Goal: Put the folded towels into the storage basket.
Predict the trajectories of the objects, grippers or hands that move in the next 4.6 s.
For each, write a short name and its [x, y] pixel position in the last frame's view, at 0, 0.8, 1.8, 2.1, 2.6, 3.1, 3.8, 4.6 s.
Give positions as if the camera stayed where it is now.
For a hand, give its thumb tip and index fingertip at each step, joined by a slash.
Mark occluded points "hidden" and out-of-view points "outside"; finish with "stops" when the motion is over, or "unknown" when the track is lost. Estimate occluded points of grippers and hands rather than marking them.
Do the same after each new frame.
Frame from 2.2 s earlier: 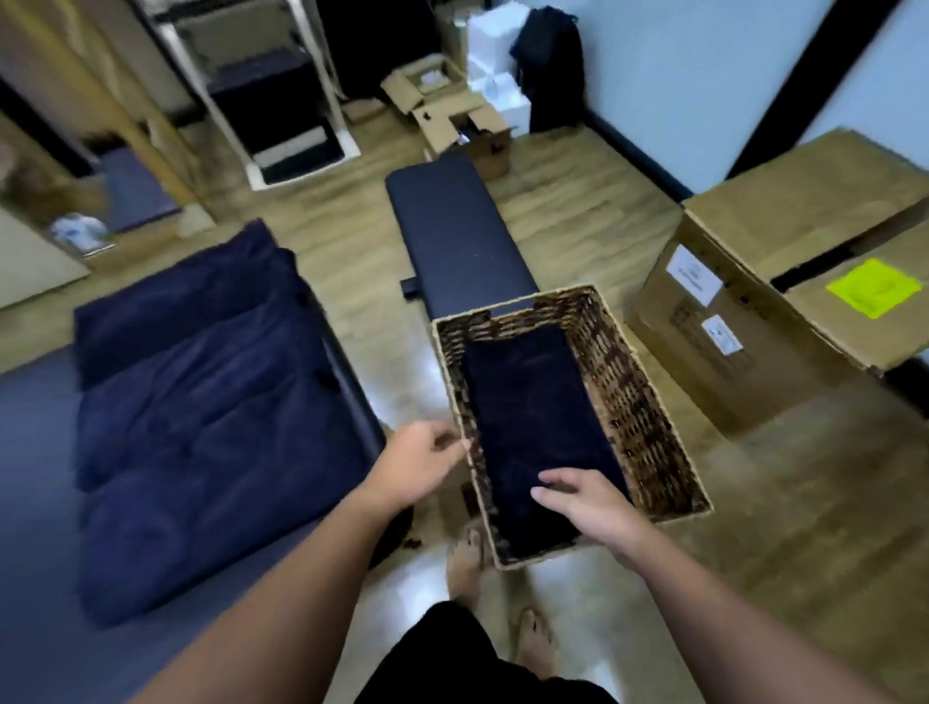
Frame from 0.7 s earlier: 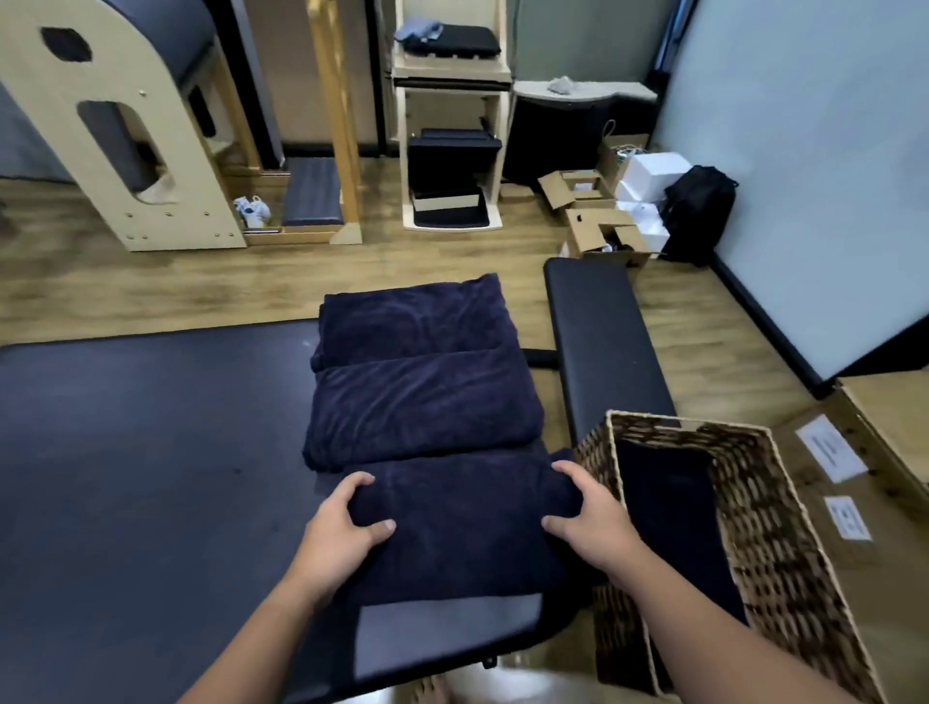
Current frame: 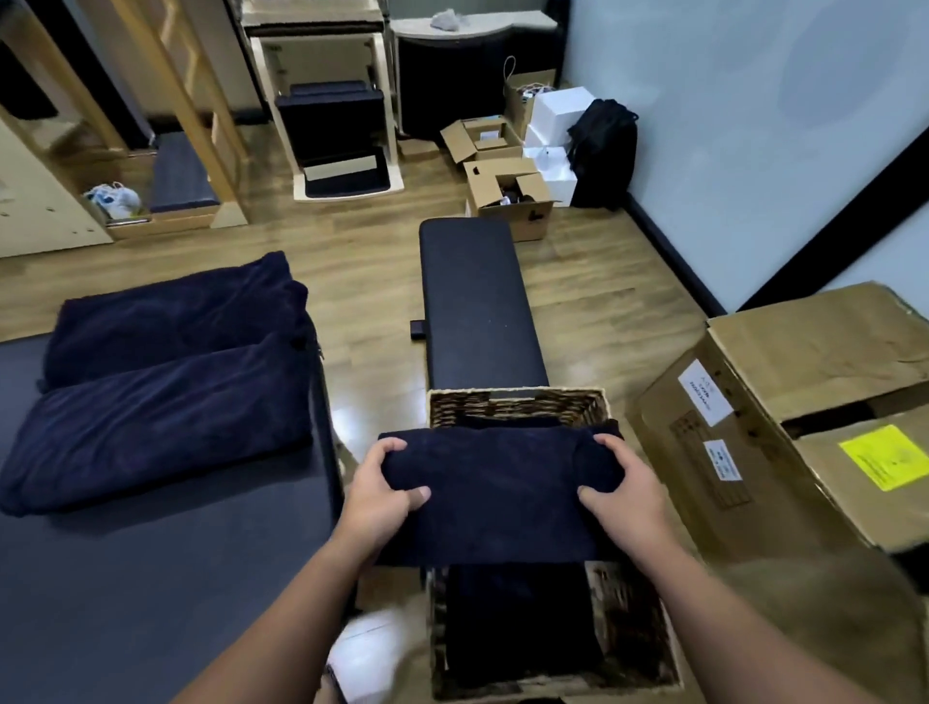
folded navy towel: [501, 494] [523, 450] [515, 452] [520, 445] stops
folded navy towel: [163, 424] [163, 424] [163, 424] [163, 424] [199, 415] [209, 425] [294, 469] [531, 550]
left hand: [427, 497]/[413, 451] [484, 464]/[479, 423] [486, 456]/[465, 449] [384, 461]/[380, 471] [79, 448]/[79, 449] [108, 455]/[74, 399] [187, 496]/[167, 449] [479, 539]/[461, 486]
right hand: [581, 497]/[590, 441] [562, 457]/[575, 416] [532, 461]/[542, 452] [456, 462]/[461, 466] [249, 390]/[276, 393] [232, 400]/[257, 359] [348, 437]/[352, 393] [594, 528]/[597, 491]

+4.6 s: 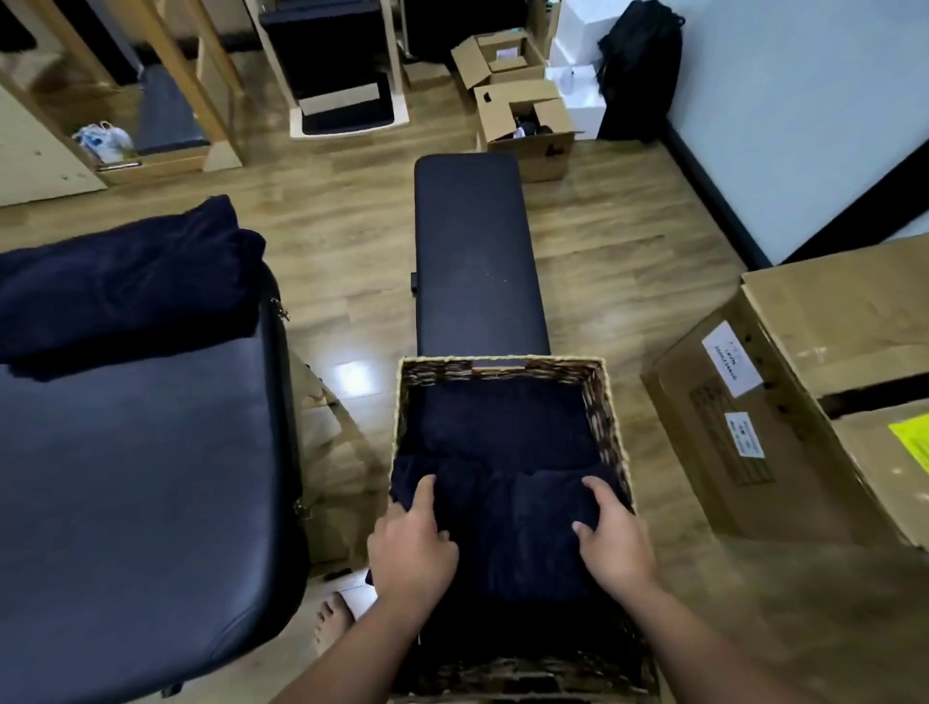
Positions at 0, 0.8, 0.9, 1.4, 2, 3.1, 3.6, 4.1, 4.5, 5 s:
folded navy towel: [511, 534] [509, 542] [505, 535] [475, 557] stops
folded navy towel: [128, 283] [128, 283] [128, 283] [128, 283] [128, 283] [204, 365] [408, 487] [508, 605] [514, 608] [505, 597]
left hand: [441, 532]/[426, 471] [485, 545]/[443, 486] [484, 544]/[445, 483] [420, 482]/[422, 486] [53, 345]/[58, 351] [124, 385]/[119, 353] [336, 503]/[330, 457] [449, 618]/[450, 561] [454, 622]/[451, 557] [454, 646]/[427, 549]
right hand: [577, 521]/[586, 479] [520, 523]/[557, 487] [523, 522]/[553, 490] [482, 482]/[495, 462] [199, 314]/[228, 295] [243, 344]/[273, 288] [475, 478]/[496, 410] [569, 595]/[593, 527] [557, 628]/[562, 547] [554, 620]/[571, 534]

